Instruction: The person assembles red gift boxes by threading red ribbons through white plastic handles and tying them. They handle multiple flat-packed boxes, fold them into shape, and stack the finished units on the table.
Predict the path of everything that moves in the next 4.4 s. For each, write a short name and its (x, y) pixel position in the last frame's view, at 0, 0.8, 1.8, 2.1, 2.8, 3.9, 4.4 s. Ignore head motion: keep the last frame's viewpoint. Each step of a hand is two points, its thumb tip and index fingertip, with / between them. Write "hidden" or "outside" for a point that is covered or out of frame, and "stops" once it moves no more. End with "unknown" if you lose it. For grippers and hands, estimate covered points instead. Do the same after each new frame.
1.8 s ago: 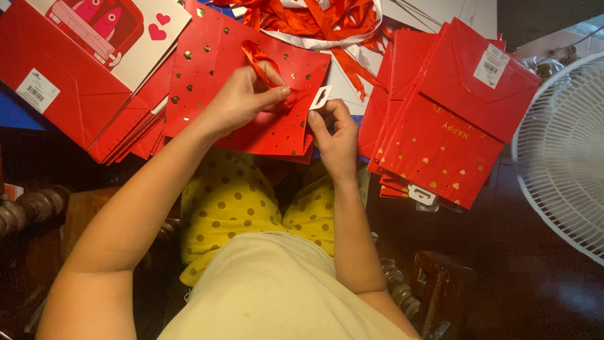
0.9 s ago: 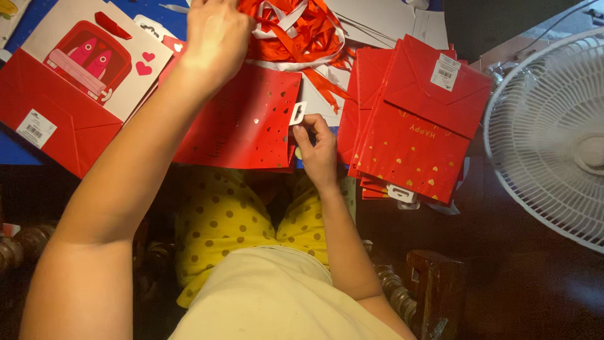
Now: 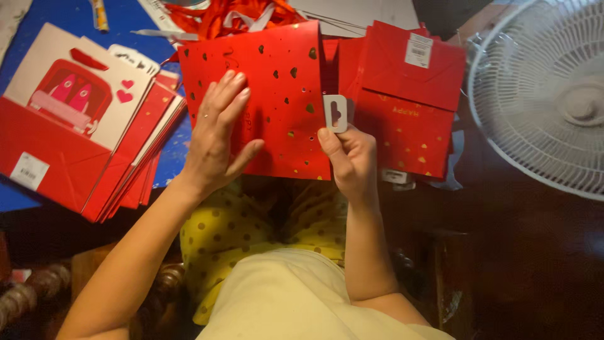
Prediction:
red gift bag with gold hearts: (257, 102) (397, 82) (408, 99) stops
white and red gift bag with sardine tin picture: (68, 118) (68, 118) (68, 118) (82, 131) (186, 135) (179, 125) (190, 132)
red ribbon handle: (89, 59) (89, 59) (89, 59) (89, 59) (238, 104) (227, 94) (240, 106)
left hand: (261, 140)/(246, 93) (359, 91)/(340, 38) (235, 127)/(213, 79) (183, 98)/(120, 66) (271, 155)/(258, 141) (242, 108)/(244, 111) (275, 135)/(266, 126)
right hand: (324, 131)/(324, 154) (380, 165)/(379, 160) (334, 164)/(318, 164) (257, 127)/(243, 126) (292, 101)/(276, 79) (269, 125)/(272, 97) (283, 133)/(286, 109)

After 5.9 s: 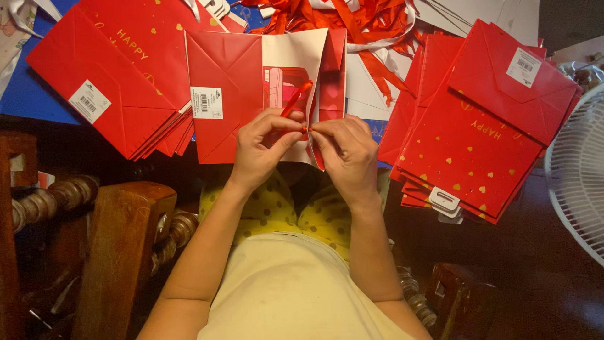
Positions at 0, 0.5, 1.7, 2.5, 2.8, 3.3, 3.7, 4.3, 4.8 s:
white and red gift bag with sardine tin picture: (260, 97) (258, 97) (245, 99) (241, 97) (240, 97) (240, 98) (238, 99) (256, 99) (257, 99)
red ribbon handle: (296, 100) (297, 101) (294, 104) (229, 108) (222, 115) (230, 137) (223, 137) (229, 168) (227, 167)
left hand: (297, 136)/(298, 126) (300, 132)/(301, 126) (292, 100)/(291, 82) (305, 95)/(304, 81) (278, 79)/(278, 78) (305, 99)/(304, 80) (287, 87)/(283, 73) (291, 94)/(293, 95) (297, 102)/(297, 98)
right hand: (314, 132)/(316, 128) (314, 130)/(315, 123) (316, 134)/(315, 121) (304, 133)/(320, 102) (304, 128)/(316, 104) (303, 129)/(314, 109) (303, 131)/(311, 112) (316, 118)/(319, 103) (316, 106)/(314, 100)

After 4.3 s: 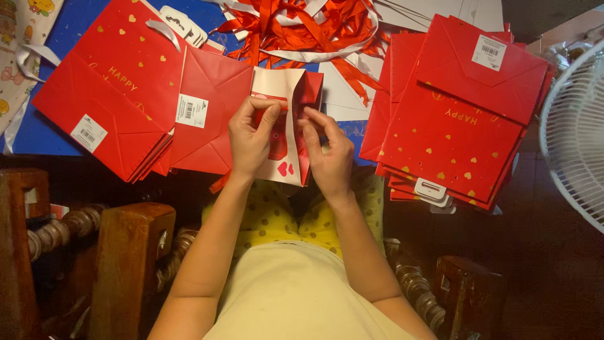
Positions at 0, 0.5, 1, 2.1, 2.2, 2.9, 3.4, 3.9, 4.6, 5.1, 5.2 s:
white and red gift bag with sardine tin picture: (245, 115) (247, 115) (248, 117) (253, 117) (260, 116) (269, 116) (280, 114) (289, 114) (302, 117) (305, 123) (300, 122)
red ribbon handle: (223, 181) (221, 180) (223, 178) (194, 46) (191, 31) (195, 83) stops
left hand: (279, 106)/(281, 107) (285, 113)/(285, 110) (286, 115)/(286, 111) (237, 45)/(222, 8) (252, 85)/(246, 46) (269, 142)/(237, 86) (278, 141)/(245, 88) (288, 143)/(257, 95) (301, 141)/(278, 104) (310, 144)/(292, 111) (313, 147)/(295, 113)
right hand: (304, 126)/(306, 112) (304, 115)/(303, 109) (302, 116)/(302, 111) (316, 108)/(315, 101) (322, 106)/(320, 100) (332, 106)/(334, 87) (285, 114)/(281, 103) (294, 117)/(294, 115) (332, 73)/(331, 73) outside outside

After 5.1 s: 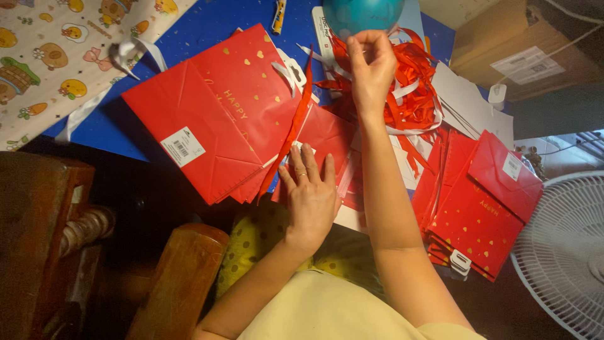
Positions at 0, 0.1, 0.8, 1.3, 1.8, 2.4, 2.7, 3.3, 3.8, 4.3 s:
white and red gift bag with sardine tin picture: (335, 168) (330, 166) (327, 154) (332, 163) (324, 162) (320, 176) (339, 182) (375, 111) (371, 120) (379, 117)
left hand: (333, 188)/(326, 154) (336, 191)/(328, 157) (335, 185)/(333, 157) (326, 185)/(319, 153) (310, 183)/(300, 145) (346, 223)/(338, 183) (363, 225)/(362, 179) (400, 107)/(416, 101) (382, 124)/(404, 124) (375, 98)/(389, 96)
right hand: (351, 35)/(355, 36) (339, 33)/(343, 33) (340, 21)/(351, 23) (369, 74)/(377, 82) (356, 202)/(391, 176) (374, 209)/(351, 190) (370, 220)/(352, 202) (324, 126)/(322, 110) (327, 107)/(327, 92) (344, 127)/(344, 115)

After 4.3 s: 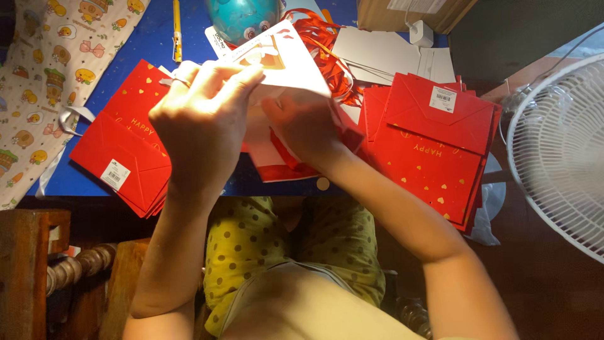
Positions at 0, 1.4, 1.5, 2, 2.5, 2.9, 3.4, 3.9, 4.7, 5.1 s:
white and red gift bag with sardine tin picture: (288, 99) (297, 161) (297, 162) (288, 143) (285, 126) (286, 119) (249, 142) (247, 142) (246, 144) (243, 145)
red ribbon handle: hidden hidden hidden hidden (293, 206) (336, 185) (300, 171) (299, 164) (287, 172) (295, 177)
left hand: (245, 84)/(254, 77) (248, 148)/(235, 103) (249, 151)/(242, 108) (226, 119)/(218, 95) (192, 146)/(189, 139) (268, 166)/(276, 158) (292, 168)/(292, 159) (297, 170)/(290, 169) (266, 172)/(272, 175) (289, 164)/(298, 156)
right hand: (279, 120)/(274, 109) (332, 129)/(328, 83) (335, 131)/(321, 93) (294, 227)/(277, 160) (344, 158)/(345, 138) (347, 164)/(356, 142) (323, 170)/(331, 139) (313, 165)/(306, 150) (298, 168)/(317, 139) (314, 167)/(314, 145)

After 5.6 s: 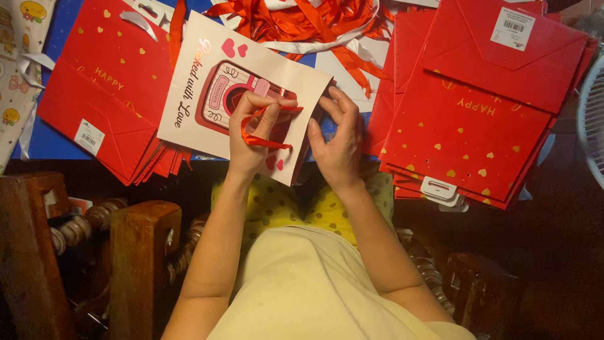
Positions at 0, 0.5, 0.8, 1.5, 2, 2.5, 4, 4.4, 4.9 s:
white and red gift bag with sardine tin picture: (243, 97) (245, 96) (248, 96) (247, 95) (251, 86) (255, 85) (266, 83) stops
red ribbon handle: (251, 134) (279, 130) (270, 128) (283, 106) (266, 92) (250, 92) (220, 107) (220, 103) (222, 107)
left hand: (278, 105)/(276, 104) (300, 113)/(298, 109) (296, 110)/(296, 107) (272, 145)/(258, 129) (297, 122)/(292, 125) (286, 114)/(282, 115) (295, 118)/(294, 116) stops
right hand: (310, 122)/(329, 93) (313, 123)/(321, 105) (316, 120)/(325, 115) (316, 118)/(333, 90) (312, 119)/(315, 116) (310, 131)/(314, 119) stops

